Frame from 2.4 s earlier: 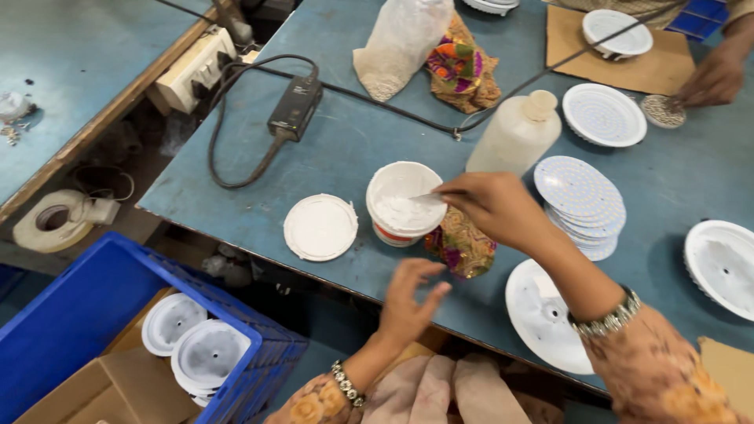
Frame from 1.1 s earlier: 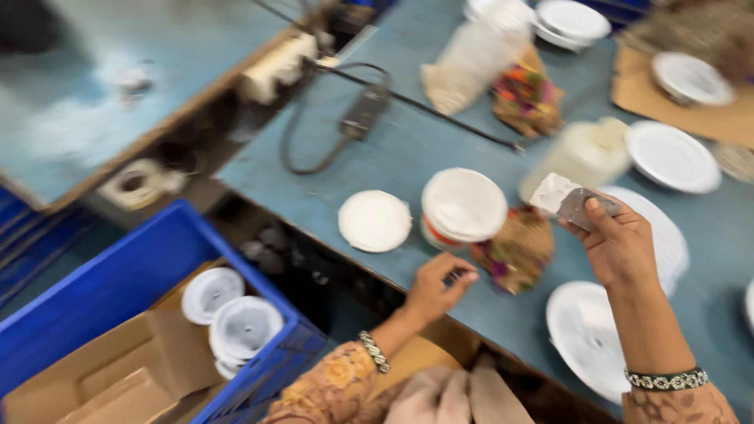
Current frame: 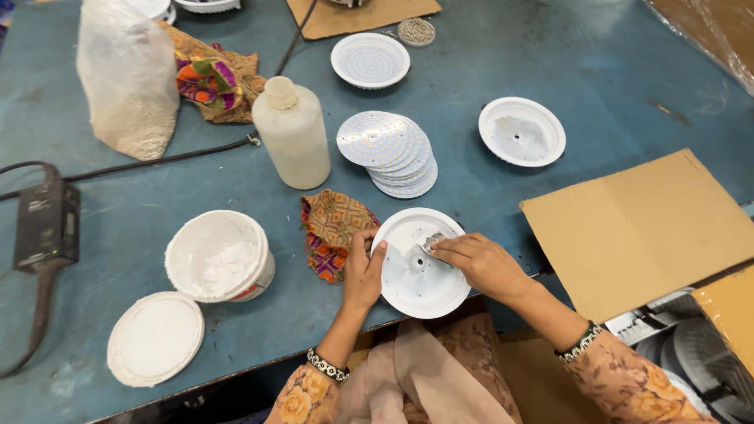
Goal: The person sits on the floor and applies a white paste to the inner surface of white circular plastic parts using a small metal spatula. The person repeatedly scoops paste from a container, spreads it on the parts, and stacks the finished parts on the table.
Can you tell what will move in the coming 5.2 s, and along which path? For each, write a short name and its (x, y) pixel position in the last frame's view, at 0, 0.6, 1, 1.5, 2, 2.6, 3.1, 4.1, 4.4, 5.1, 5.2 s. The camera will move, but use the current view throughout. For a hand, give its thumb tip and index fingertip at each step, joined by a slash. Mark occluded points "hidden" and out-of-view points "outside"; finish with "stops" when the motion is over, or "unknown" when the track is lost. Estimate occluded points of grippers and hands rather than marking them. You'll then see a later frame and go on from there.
small metal spatula: (432, 246) (418, 235) (442, 270) (445, 275) (401, 243) (391, 252) (449, 251) (435, 237) (441, 250) (431, 277) (438, 259)
white round plastic housing: (421, 263) (420, 260) (421, 261) (420, 259) (415, 259) (418, 259) (410, 246) (426, 258) (425, 259) (423, 247) (419, 250)
left hand: (384, 243)/(379, 237) (381, 240)/(376, 235) (383, 241)/(377, 235) (380, 241)/(376, 235) (376, 237)/(374, 233) (374, 236)/(374, 232) (373, 246)/(364, 245) (391, 241)/(386, 221) (390, 240)/(381, 223) (385, 233)/(374, 221) (385, 233)/(373, 219)
right hand: (460, 264)/(437, 252) (446, 244)/(423, 234) (468, 277)/(442, 265) (469, 288)/(445, 272) (421, 256)/(402, 242) (418, 273)/(392, 254) (465, 261)/(452, 246) (456, 246)/(439, 235) (467, 260)/(443, 251) (460, 285)/(440, 273) (460, 269)/(443, 260)

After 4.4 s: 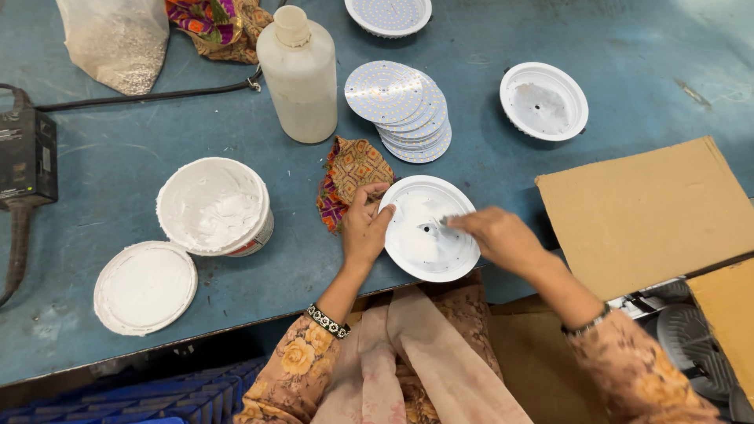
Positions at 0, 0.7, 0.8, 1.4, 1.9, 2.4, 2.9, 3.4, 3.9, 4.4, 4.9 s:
small metal spatula: (445, 221) (434, 248) (444, 229) (214, 215) (215, 215) (323, 139) (486, 220) (419, 214) (417, 207) (431, 234) (476, 204)
white round plastic housing: (429, 228) (427, 217) (424, 219) (419, 227) (419, 227) (419, 227) (430, 218) (403, 222) (403, 223) (407, 224) (443, 220)
left hand: (392, 207)/(384, 188) (388, 199)/(377, 186) (388, 199)/(377, 184) (273, 283)/(249, 262) (283, 266)/(254, 241) (290, 275)/(271, 254) (425, 180)/(420, 163) (364, 206)/(360, 195) (363, 206)/(360, 194) (366, 207)/(363, 197) (441, 117)/(414, 72)
right hand: (472, 233)/(448, 222) (463, 258)/(444, 245) (466, 242)/(449, 231) (218, 211)/(215, 203) (214, 205)/(211, 205) (345, 133)/(331, 127) (502, 218)/(491, 208) (445, 233)/(426, 215) (445, 225)/(424, 207) (457, 252)/(441, 235) (492, 201)/(481, 195)

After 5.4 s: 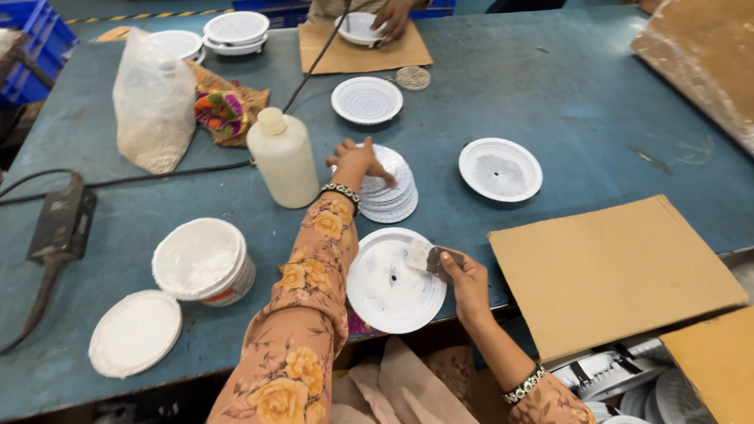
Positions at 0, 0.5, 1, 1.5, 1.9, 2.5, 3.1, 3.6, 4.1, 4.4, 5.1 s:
small metal spatula: (431, 259) (421, 255) (179, 239) (179, 239) (179, 239) (156, 249) (158, 347) (181, 348) (175, 361) (133, 382) (137, 407)
round LED board: (368, 168) (260, 363) (228, 357) (223, 342) (224, 339) (216, 343) (208, 362) (183, 390) (197, 373) (194, 372) (209, 349)
left hand: (393, 186)/(365, 137) (198, 382)/(270, 324) (158, 380)/(221, 326) (155, 366)/(220, 312) (156, 363)/(220, 309) (131, 375)/(206, 310) (114, 410)/(202, 323) outside/(144, 330) outside/(155, 324) outside/(172, 321) (134, 393)/(213, 314)
right hand: (443, 256)/(435, 254) (429, 250)/(427, 243) (181, 240)/(180, 234) (206, 251)/(207, 245) (178, 240)/(179, 234) (171, 243)/(159, 239) (197, 331)/(161, 334) (195, 346)/(189, 329) (182, 368)/(169, 351) (183, 387)/(142, 379) (194, 408)/(145, 410)

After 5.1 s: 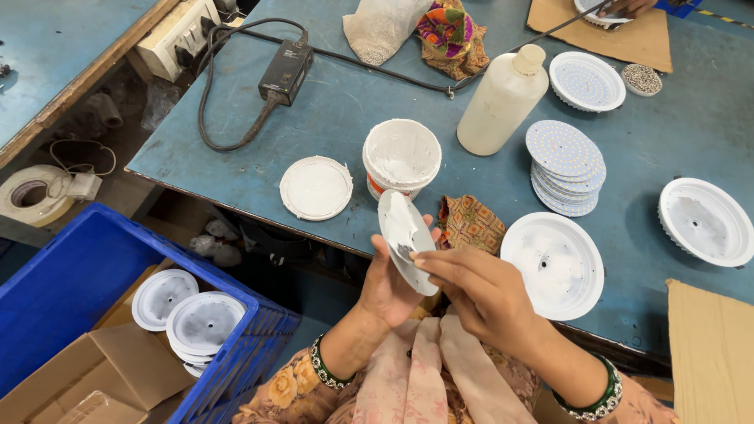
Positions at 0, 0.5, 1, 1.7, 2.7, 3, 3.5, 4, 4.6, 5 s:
small metal spatula: (406, 253) (433, 291) (459, 239) (465, 232) (450, 264) (467, 272) (478, 272) (473, 285) (470, 285) (485, 276)
round LED board: (408, 241) (408, 244) (432, 256) (439, 257) (433, 240) (434, 239) (447, 252) (439, 243) (435, 241) (443, 241)
left hand: (372, 241)/(419, 215) (357, 229)/(420, 208) (395, 261)/(444, 199) (405, 251)/(449, 193) (413, 232)/(435, 185) (411, 234)/(436, 183) (419, 246)/(453, 192) (409, 233)/(437, 186) (396, 224)/(423, 191) (393, 208)/(457, 201)
right hand: (440, 279)/(422, 259) (467, 320)/(451, 304) (495, 275)/(484, 249) (496, 271)/(488, 245) (478, 289)/(467, 268) (503, 296)/(491, 273) (504, 292)/(495, 271) (494, 305)/(488, 285) (499, 315)/(494, 297) (518, 303)/(508, 289)

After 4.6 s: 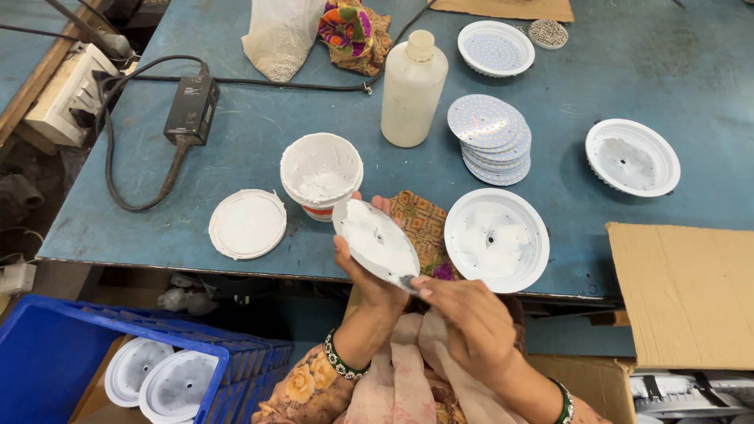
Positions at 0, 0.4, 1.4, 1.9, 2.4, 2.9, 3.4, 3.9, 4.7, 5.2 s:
small metal spatula: (408, 283) (421, 270) (442, 253) (417, 283) (407, 241) (405, 210) (403, 302) (648, 305) (553, 230) (563, 232)
round LED board: (377, 243) (382, 241) (386, 247) (390, 254) (404, 258) (397, 252) (374, 244) (513, 238) (496, 242) (494, 243)
left hand: (331, 237)/(356, 195) (323, 223)/(388, 198) (333, 229)/(397, 190) (359, 263)/(393, 192) (388, 275)/(400, 196) (361, 255)/(403, 194) (345, 248)/(354, 193) (535, 280)/(536, 202) (490, 271)/(520, 254) (506, 270)/(521, 240)
right hand: (444, 304)/(430, 290) (460, 287)/(444, 277) (474, 271)/(463, 253) (449, 292)/(437, 275) (425, 268)/(420, 245) (435, 245)/(422, 221) (440, 322)/(433, 307) (673, 324)/(674, 314) (574, 238)/(565, 229) (580, 240)/(572, 231)

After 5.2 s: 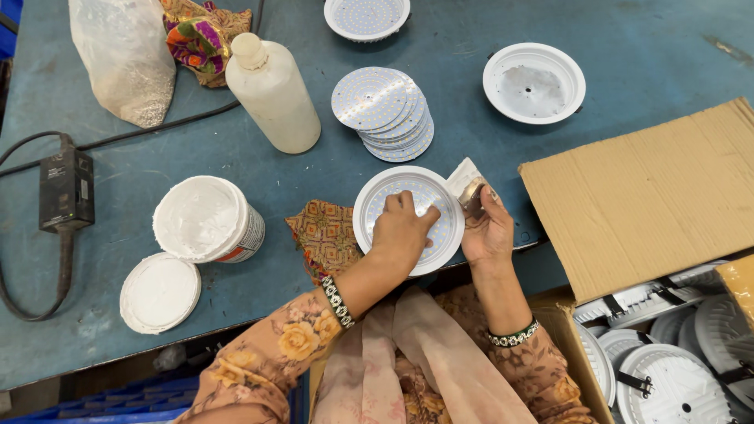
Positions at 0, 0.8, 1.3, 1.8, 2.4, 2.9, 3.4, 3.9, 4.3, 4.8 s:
small metal spatula: (470, 186) (505, 190) (576, 233) (587, 245) (579, 230) (575, 223) (182, 192) (211, 221) (174, 212) (183, 227)
white round plastic housing: (408, 220) (408, 220) (421, 184) (368, 8) outside stops
round LED board: (408, 220) (406, 221) (419, 184) (369, 7) outside stops
white round plastic housing: (534, 84) (534, 84) (534, 84) (534, 84) (536, 77) (420, 186) (320, 240) stops
left hand: (428, 243)/(433, 209) (372, 210)/(354, 188) (396, 140)/(391, 134) (361, 17)/(351, 24) (526, 114)/(526, 94) (424, 214)/(424, 209) (249, 281)/(221, 268) (243, 265)/(219, 241) (244, 264)/(220, 238) (250, 264)/(220, 240)
right hand: (488, 189)/(480, 182) (523, 199)/(520, 194) (602, 239)/(599, 231) (611, 242)/(620, 223) (608, 237)/(598, 226) (599, 229)/(592, 221) (205, 188)/(195, 180) (217, 221)/(216, 221) (177, 209)/(175, 211) (184, 208)/(182, 209)

